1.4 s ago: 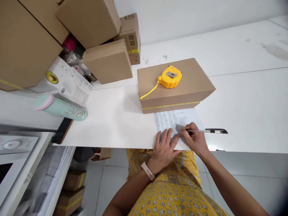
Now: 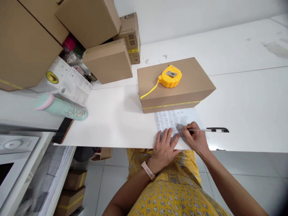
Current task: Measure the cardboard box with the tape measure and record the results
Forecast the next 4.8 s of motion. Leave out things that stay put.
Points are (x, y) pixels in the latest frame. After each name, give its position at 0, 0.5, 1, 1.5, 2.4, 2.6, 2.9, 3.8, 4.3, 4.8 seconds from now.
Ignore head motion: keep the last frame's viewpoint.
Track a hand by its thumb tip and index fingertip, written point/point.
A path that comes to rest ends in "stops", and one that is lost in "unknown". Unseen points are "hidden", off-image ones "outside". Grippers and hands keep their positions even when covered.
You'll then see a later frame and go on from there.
yellow tape measure: (171, 77) (171, 77) (171, 77) (169, 77) (176, 108) (143, 91) (123, 86) (128, 85) (127, 84) (177, 122)
black and clear pen: (207, 130) (207, 129) (198, 133) (198, 136) stops
left hand: (182, 150)/(178, 134) (182, 151)/(178, 134) (182, 149)/(177, 134) (177, 86)/(166, 68) (178, 110)/(172, 100) (141, 89)/(142, 85) (117, 77)/(123, 81) (123, 79)/(130, 82) (124, 79)/(130, 80) (193, 127)/(182, 117)
right hand: (182, 127)/(187, 132) (182, 127)/(188, 132) (193, 123)/(189, 119) (195, 122)/(189, 117) (211, 97)/(196, 110) (242, 63)/(226, 80) (212, 61)/(212, 73) (198, 69)/(201, 78) (202, 66)/(207, 74) (187, 47)/(184, 60)

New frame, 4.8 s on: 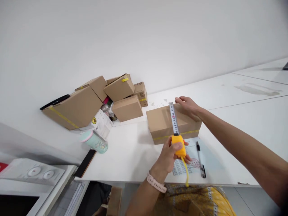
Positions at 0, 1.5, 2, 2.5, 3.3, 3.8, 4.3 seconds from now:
yellow tape measure: (179, 146) (158, 147) (146, 127) (174, 143) (180, 144) (172, 152) (188, 197)
cardboard box with yellow tape stripe: (173, 124) (173, 124) (171, 119) (168, 115) (168, 115) (169, 121) (171, 123)
left hand: (184, 145)/(181, 141) (167, 147)/(155, 137) (151, 126)/(145, 123) (181, 148)/(175, 137) (190, 148)/(179, 139) (182, 163)/(169, 142) outside/(190, 192)
right hand: (175, 100)/(176, 105) (201, 102)/(196, 103) (184, 106)/(186, 105) (179, 99)/(174, 100) (177, 103)/(168, 99) (184, 115)/(173, 107) (213, 128)/(203, 131)

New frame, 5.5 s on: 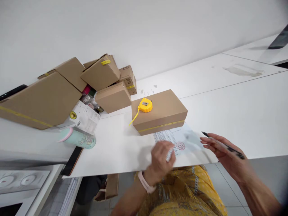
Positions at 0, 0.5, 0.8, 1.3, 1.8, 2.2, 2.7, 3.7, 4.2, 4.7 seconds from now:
black and clear pen: (223, 145) (193, 148) (191, 148) (195, 142) (197, 141) stops
left hand: (170, 149)/(174, 143) (178, 168)/(178, 157) (183, 166)/(179, 152) (185, 165)/(183, 151) stops
right hand: (215, 140)/(207, 135) (176, 141)/(175, 140) (171, 142)/(175, 142) (176, 140)/(180, 144) (177, 141)/(183, 146) (176, 141)/(183, 146) (178, 142)/(183, 147) stops

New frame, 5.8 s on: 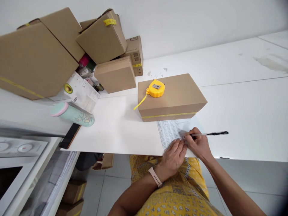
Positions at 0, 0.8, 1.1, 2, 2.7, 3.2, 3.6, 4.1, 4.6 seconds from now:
yellow tape measure: (156, 89) (156, 89) (156, 89) (156, 89) (158, 86) (171, 120) (134, 93) (124, 96) (128, 95)
black and clear pen: (208, 134) (207, 134) (207, 134) (214, 141) (207, 132) stops
left hand: (183, 155)/(186, 144) (183, 155)/(186, 144) (183, 154)/(186, 144) (185, 156)/(187, 145) (166, 91)/(158, 82) (186, 120)/(176, 104) (135, 87)/(138, 85) (125, 89)/(128, 91) (129, 88)/(133, 89)
right hand: (185, 133)/(189, 138) (185, 133)/(188, 137) (185, 133)/(189, 137) (192, 128)/(193, 130) (211, 123)/(209, 117) (196, 115)/(185, 123) (210, 77)/(212, 82) (192, 83)/(196, 85) (190, 85)/(193, 88)

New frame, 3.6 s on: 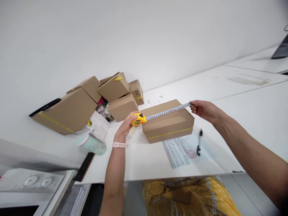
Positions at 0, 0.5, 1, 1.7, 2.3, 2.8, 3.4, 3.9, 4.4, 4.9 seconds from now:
yellow tape measure: (139, 119) (131, 122) (134, 121) (176, 150) (178, 143) (181, 144) (145, 148) (141, 137) (169, 167) (178, 167)
left hand: (138, 116)/(140, 113) (132, 117)/(134, 118) (135, 116)/(138, 116) (178, 148)/(181, 138) (177, 132)/(182, 132) (181, 134)/(183, 131) (144, 143)/(140, 137) (140, 132)/(139, 121) (169, 164)/(173, 147) (179, 165)/(181, 150)
right hand: (188, 102)/(191, 104) (180, 106)/(185, 107) (180, 107)/(183, 109) (166, 96)/(164, 101) (163, 102)/(160, 105) (162, 102)/(161, 106) (200, 108)/(193, 109) (177, 101)/(177, 103) (177, 103)/(166, 100) (177, 103)/(165, 103)

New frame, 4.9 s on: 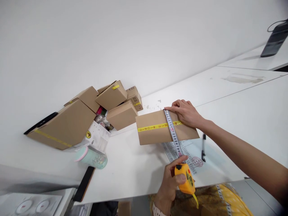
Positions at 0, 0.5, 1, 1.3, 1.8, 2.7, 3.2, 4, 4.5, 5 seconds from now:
yellow tape measure: (185, 178) (181, 185) (181, 202) (196, 213) (154, 155) (155, 114) (158, 120) stops
cardboard box with yellow tape stripe: (166, 127) (166, 128) (162, 136) (165, 135) (165, 135) (163, 118) (166, 122) stops
black and clear pen: (204, 148) (204, 148) (204, 148) (204, 148) (204, 148) (204, 148) (195, 142) (199, 147) (182, 147) (180, 149)
printed paper form with red stamp: (187, 155) (187, 155) (187, 155) (187, 155) (187, 155) (187, 155) (182, 147) (184, 154) stops
left hand: (186, 178)/(186, 158) (179, 185)/(180, 160) outside/(179, 175) outside/(198, 188) (163, 159)/(144, 141) (163, 123)/(156, 110) (205, 195)/(185, 163) (203, 188)/(193, 169) stops
right hand: (176, 109)/(164, 109) (173, 111)/(166, 107) (184, 132)/(177, 127) (196, 122)/(188, 122) (210, 139)/(207, 136) (199, 142)/(197, 136) (208, 155)/(203, 148) (260, 158)/(248, 171) (208, 151)/(199, 152) (193, 158)/(196, 157)

